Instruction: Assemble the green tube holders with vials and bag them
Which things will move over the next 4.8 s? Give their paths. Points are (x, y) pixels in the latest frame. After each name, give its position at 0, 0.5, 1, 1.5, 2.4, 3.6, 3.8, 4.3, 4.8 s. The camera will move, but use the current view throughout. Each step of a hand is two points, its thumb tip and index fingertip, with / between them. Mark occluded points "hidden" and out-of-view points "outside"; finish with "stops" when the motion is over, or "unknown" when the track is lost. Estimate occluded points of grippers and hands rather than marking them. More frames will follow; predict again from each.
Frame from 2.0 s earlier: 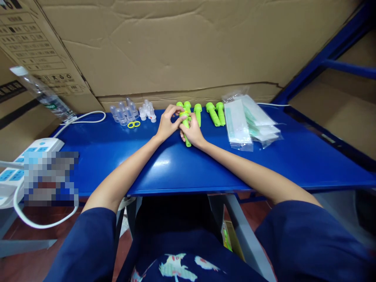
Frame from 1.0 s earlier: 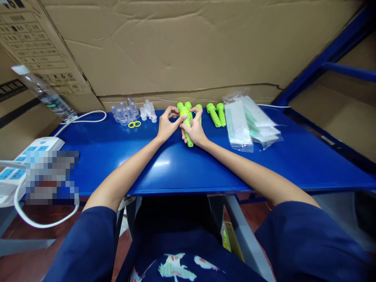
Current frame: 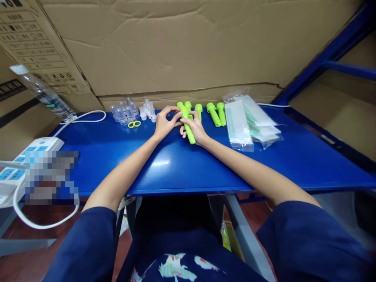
green tube holder: (188, 128) (186, 128) (183, 127) (181, 123) (203, 100) (203, 114) stops
yellow ring: (184, 114) (184, 114) (181, 115) (182, 109) (211, 87) hidden hidden hidden hidden
yellow ring: (137, 123) (137, 123) (137, 123) (137, 123) (137, 123) (137, 126) (137, 126) (144, 129) (147, 127)
yellow ring: (132, 125) (132, 125) (132, 125) (132, 125) (132, 125) (132, 125) (134, 123) (140, 120) (138, 123)
left hand: (184, 112)/(180, 112) (182, 113)/(180, 113) (180, 112)/(177, 114) (180, 115)/(179, 118) (179, 116)/(181, 109) (155, 121)/(152, 118) (155, 122)/(153, 119) (159, 125)/(157, 122) (171, 122)/(170, 121)
right hand: (177, 117)/(188, 114) (178, 119)/(188, 116) (177, 118)/(182, 115) (182, 108)/(178, 118) (203, 102)/(202, 98) (210, 116)/(210, 111) (209, 115)/(210, 111) (209, 116)/(208, 112) (212, 117)/(215, 108)

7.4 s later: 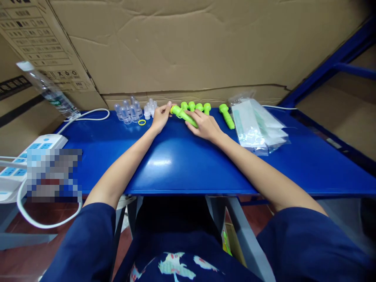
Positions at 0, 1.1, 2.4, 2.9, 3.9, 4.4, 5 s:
green tube holder: (184, 117) (184, 130) (188, 128) stops
left hand: (173, 100)/(178, 107) (178, 112)/(178, 113) (180, 117)/(179, 111) (183, 112)/(180, 110) (188, 113)/(189, 106) (190, 116)/(190, 108) (191, 115)/(189, 108)
right hand: (187, 123)/(183, 112) (177, 115)/(179, 108) (179, 117)/(179, 108) (184, 115)/(183, 109) (186, 114)/(185, 106) (186, 114)/(188, 111) (188, 113)/(190, 106)

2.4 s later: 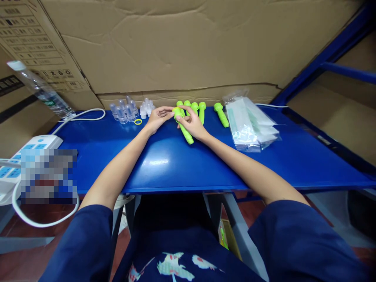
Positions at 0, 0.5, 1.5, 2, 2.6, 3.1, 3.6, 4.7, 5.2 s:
green tube holder: (184, 127) (186, 126) (184, 126) (185, 126) (186, 126) (186, 127) (186, 125) (192, 130) (189, 128)
left hand: (176, 116)/(174, 110) (179, 111)/(175, 109) (183, 112)/(184, 105) (185, 114)/(185, 107) (186, 114)/(184, 107) (185, 114)/(184, 115) (176, 113)/(179, 113) (176, 126)/(177, 124) (174, 124)/(175, 123)
right hand: (174, 116)/(175, 107) (179, 114)/(178, 108) (181, 113)/(181, 106) (181, 112)/(183, 110) (183, 112)/(185, 105) (183, 114)/(186, 110) (181, 112)/(182, 109) (177, 121)/(181, 124) (176, 118)/(180, 122)

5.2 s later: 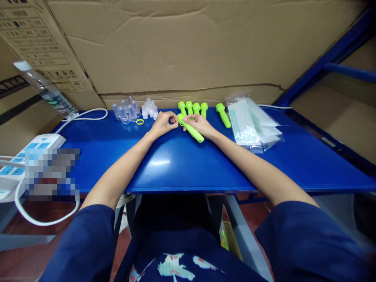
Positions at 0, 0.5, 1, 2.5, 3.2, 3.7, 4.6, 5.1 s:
left hand: (175, 124)/(177, 123) (173, 119)/(172, 118) (176, 119)/(177, 118) (177, 117)/(177, 118) (181, 114)/(180, 114) (181, 113)/(177, 120) (182, 117)/(176, 114) (181, 116)/(178, 114)
right hand: (178, 118)/(182, 122) (176, 117)/(179, 120) (177, 116)/(184, 116) (180, 125)/(182, 116) (178, 124)/(179, 114) (178, 125)/(180, 116) (179, 122)/(187, 115) (182, 120)/(188, 115)

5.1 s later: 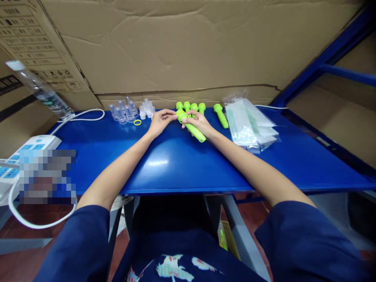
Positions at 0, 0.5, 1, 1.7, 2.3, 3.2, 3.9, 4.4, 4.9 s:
green tube holder: (192, 127) (195, 128) (195, 128) (187, 129) (187, 132) (186, 131) (185, 129) (187, 126) (179, 126)
left hand: (178, 116)/(175, 115) (182, 119)/(175, 119) (180, 117)/(176, 118) (174, 117)/(175, 118) (175, 121)/(174, 123) (174, 119)/(174, 121) (175, 119)/(173, 123) (179, 117)/(178, 116) (178, 112)/(175, 111)
right hand: (179, 120)/(185, 115) (182, 121)/(184, 121) (182, 120)/(183, 120) (175, 124)/(183, 117) (173, 124)/(181, 119) (173, 125)/(183, 119) (173, 120)/(181, 115) (177, 121)/(185, 110) (172, 128)/(176, 110)

